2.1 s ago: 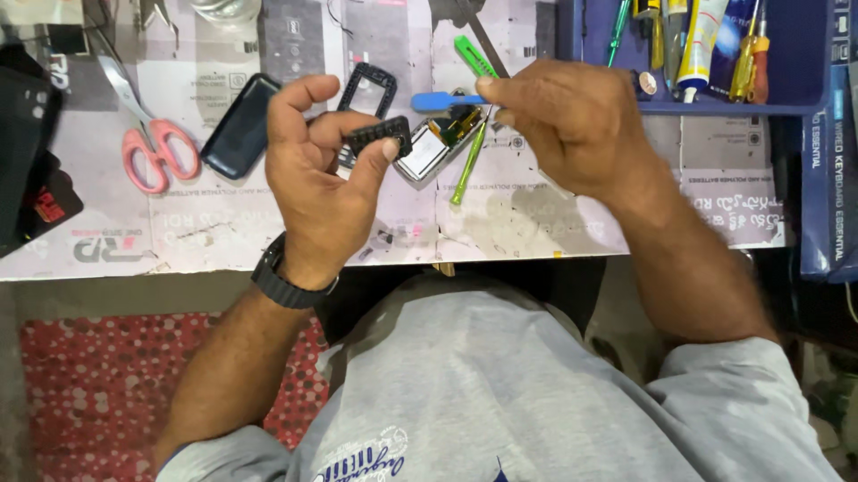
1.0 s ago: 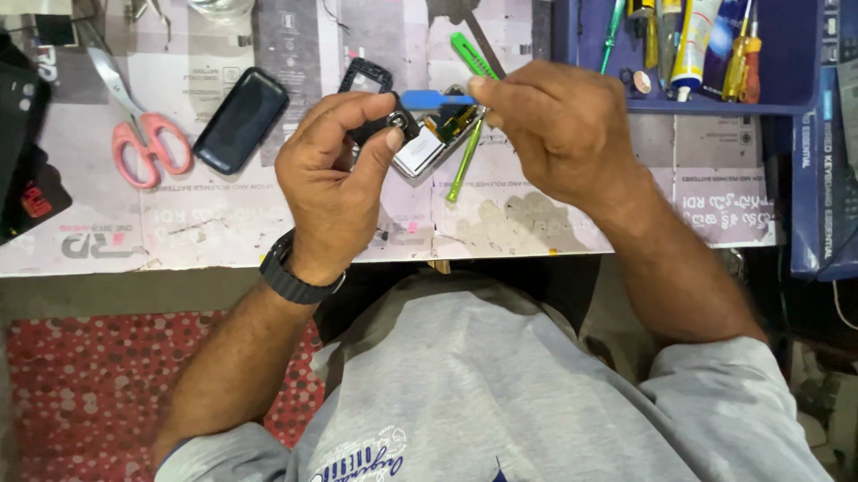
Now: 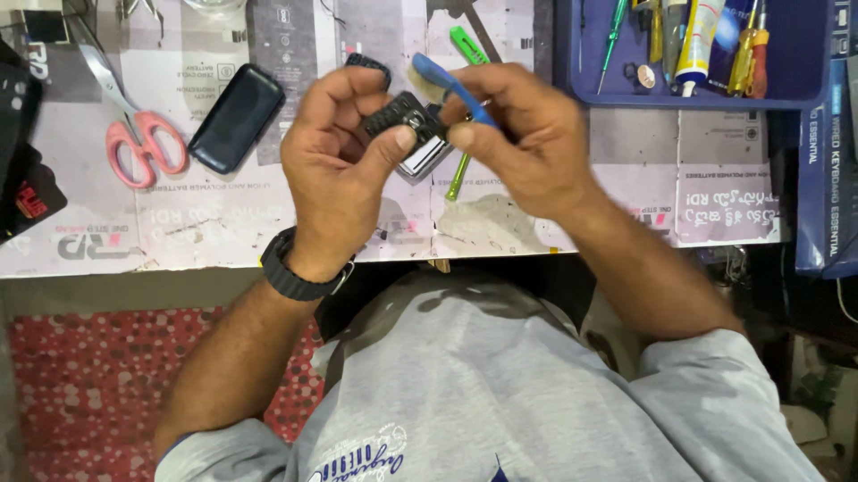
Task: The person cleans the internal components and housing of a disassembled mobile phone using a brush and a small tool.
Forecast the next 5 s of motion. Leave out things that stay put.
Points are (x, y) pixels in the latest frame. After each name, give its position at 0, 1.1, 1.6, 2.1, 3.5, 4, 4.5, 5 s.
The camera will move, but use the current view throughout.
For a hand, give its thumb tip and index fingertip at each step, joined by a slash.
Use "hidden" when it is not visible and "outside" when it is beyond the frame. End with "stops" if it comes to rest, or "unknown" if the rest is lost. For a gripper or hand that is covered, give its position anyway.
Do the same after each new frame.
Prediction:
black phone keypad: (404, 119) (407, 126) (419, 137) (419, 149) (429, 150) (405, 137) (418, 145) (418, 153)
blue toothbrush: (456, 90) (469, 141) (476, 118) (474, 136) (429, 135) (466, 141) (500, 93) (476, 103)
left hand: (409, 129)/(379, 85) (418, 155)/(407, 107) (422, 172)/(411, 114) (433, 172)/(422, 122) (431, 169)/(428, 120) (419, 157)/(406, 107) (423, 179)/(407, 124) (430, 185)/(400, 100)
right hand: (456, 131)/(456, 90) (491, 140)/(482, 112) (494, 138)/(498, 103) (505, 144)/(500, 122) (474, 135)/(461, 125) (488, 143)/(479, 130) (498, 146)/(492, 113) (452, 161)/(459, 136)

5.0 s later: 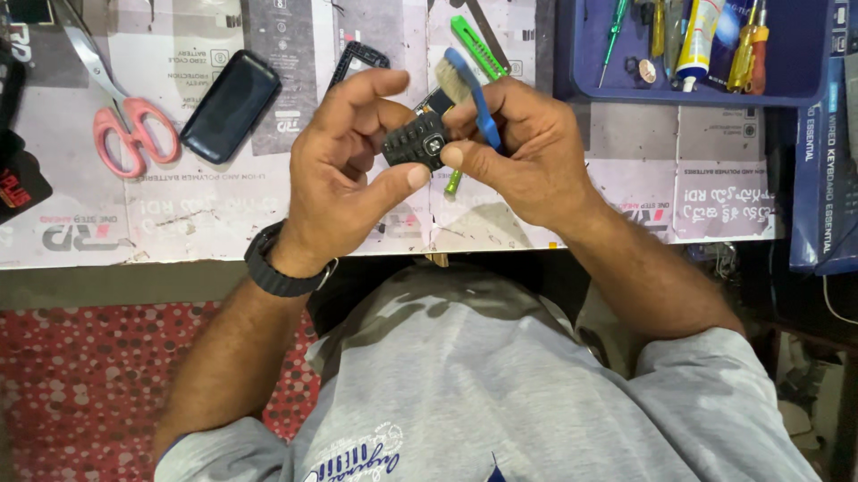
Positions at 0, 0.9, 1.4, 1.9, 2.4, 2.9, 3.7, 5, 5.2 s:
black phone keypad: (416, 142) (408, 134) (409, 142) (408, 143) (410, 138) (405, 140) (400, 144) (389, 143) (388, 145)
blue toothbrush: (476, 91) (481, 88) (456, 147) (455, 139) (448, 142) (500, 115) (473, 131) (479, 109) (447, 144)
left hand: (428, 175)/(397, 86) (415, 158)/(413, 112) (420, 153)/(426, 113) (421, 154)/(422, 111) (415, 156)/(424, 112) (412, 156)/(406, 114) (413, 168)/(397, 117) (409, 150)/(403, 120) (413, 154)/(408, 122)
right hand: (450, 151)/(457, 125) (492, 132)/(483, 88) (503, 142)/(484, 135) (496, 136)/(487, 122) (502, 131)/(487, 123) (538, 114)/(526, 107) (513, 127)/(497, 117) (515, 112)/(502, 102) (496, 128)/(481, 119)

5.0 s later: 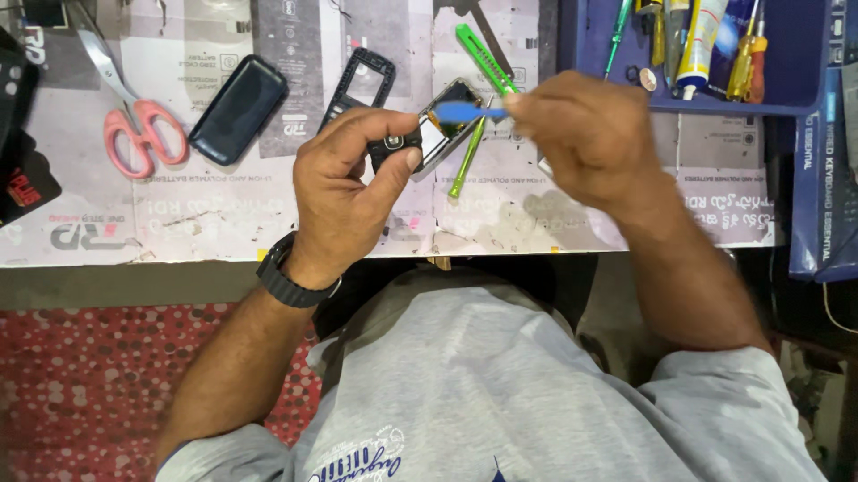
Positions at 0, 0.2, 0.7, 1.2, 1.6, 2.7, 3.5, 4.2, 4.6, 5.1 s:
black phone keypad: (394, 146) (394, 147) (398, 161) (392, 158) (391, 152) (394, 165) stops
blue toothbrush: (484, 112) (453, 147) (485, 127) (460, 142) (451, 156) (449, 157) (445, 157) (441, 152) (432, 145) (438, 145)
left hand: (414, 153)/(409, 122) (418, 157)/(413, 125) (419, 169)/(413, 134) (414, 167)/(412, 131) (411, 162)/(410, 127) (418, 161)/(374, 96) (415, 158)/(353, 79) (411, 155)/(352, 77) (413, 154)/(354, 76) (416, 160)/(360, 76)
right hand: (520, 116)/(508, 106) (501, 132)/(487, 122) (512, 129)/(500, 123) (502, 138)/(492, 126) (492, 140)/(485, 129) (480, 157)/(467, 143) (476, 146)/(462, 138) (471, 143)/(459, 134) (478, 139)/(464, 131) (476, 136)/(465, 125)

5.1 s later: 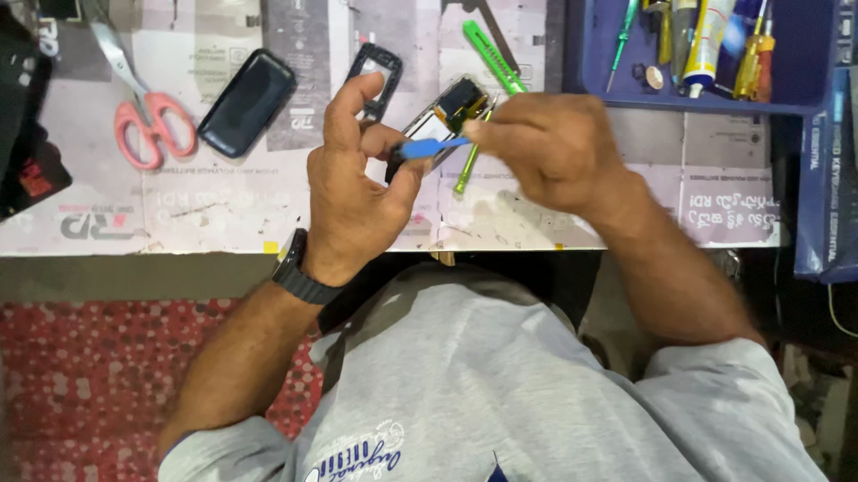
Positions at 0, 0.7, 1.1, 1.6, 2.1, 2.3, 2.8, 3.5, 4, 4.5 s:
black phone keypad: (397, 159) (399, 138) (399, 135) (406, 133) (402, 135) (403, 133) (405, 128) (408, 125) stops
blue toothbrush: (445, 143) (457, 150) (457, 156) (451, 167) (450, 163) (450, 167) (448, 169) (459, 149) (478, 128) (496, 125)
left hand: (423, 159)/(371, 76) (408, 136)/(401, 105) (407, 133)/(400, 105) (419, 138)/(411, 109) (417, 132)/(410, 113) (419, 134)/(412, 113) (418, 127)/(411, 106) (420, 126)/(412, 107) (422, 126)/(412, 110) (410, 129)/(420, 113)
right hand: (482, 136)/(472, 124) (498, 133)/(487, 125) (498, 142)/(485, 139) (497, 145)/(488, 142) (499, 139)/(489, 139) (498, 141)/(488, 143) (490, 147)/(485, 147) (505, 133)/(494, 130) (508, 128)/(488, 131) (520, 139)/(519, 120)

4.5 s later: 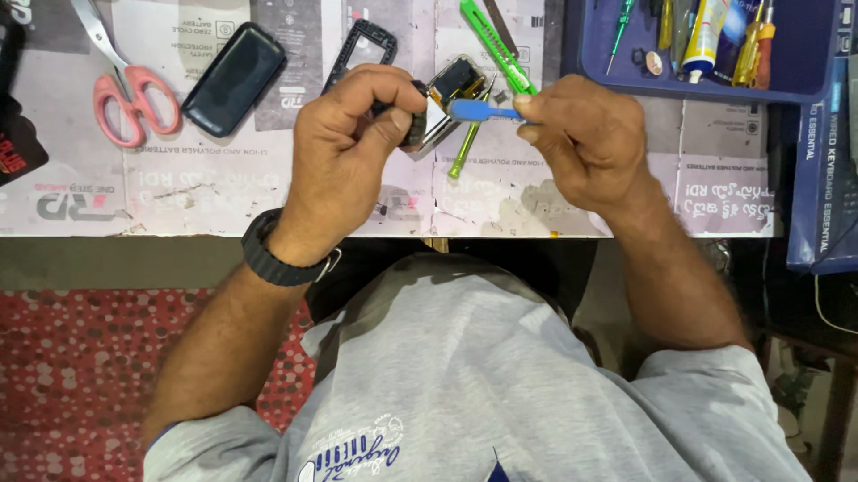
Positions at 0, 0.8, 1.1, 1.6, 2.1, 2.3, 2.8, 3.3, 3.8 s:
black phone keypad: (409, 115) (405, 129) (402, 132) (404, 133) (406, 138) (403, 134) (406, 138) (402, 126) (418, 128)
blue toothbrush: (495, 112) (464, 140) (480, 137) (468, 120) (470, 103) (457, 108) (474, 118) (448, 161) (555, 193)
left hand: (406, 115)/(417, 98) (422, 151)/(423, 107) (417, 153)/(414, 108) (408, 151)/(412, 110) (410, 158)/(418, 116) (409, 153)/(414, 114) (414, 153)/(413, 110) (413, 145)/(409, 102) (409, 137)/(415, 95)
right hand: (520, 128)/(519, 107) (511, 139)/(502, 128) (518, 129)/(506, 124) (504, 123)/(492, 116) (500, 120)/(487, 119) (501, 122)/(491, 115) (496, 126)/(485, 117) (498, 138)/(490, 136) (588, 191)/(576, 178)

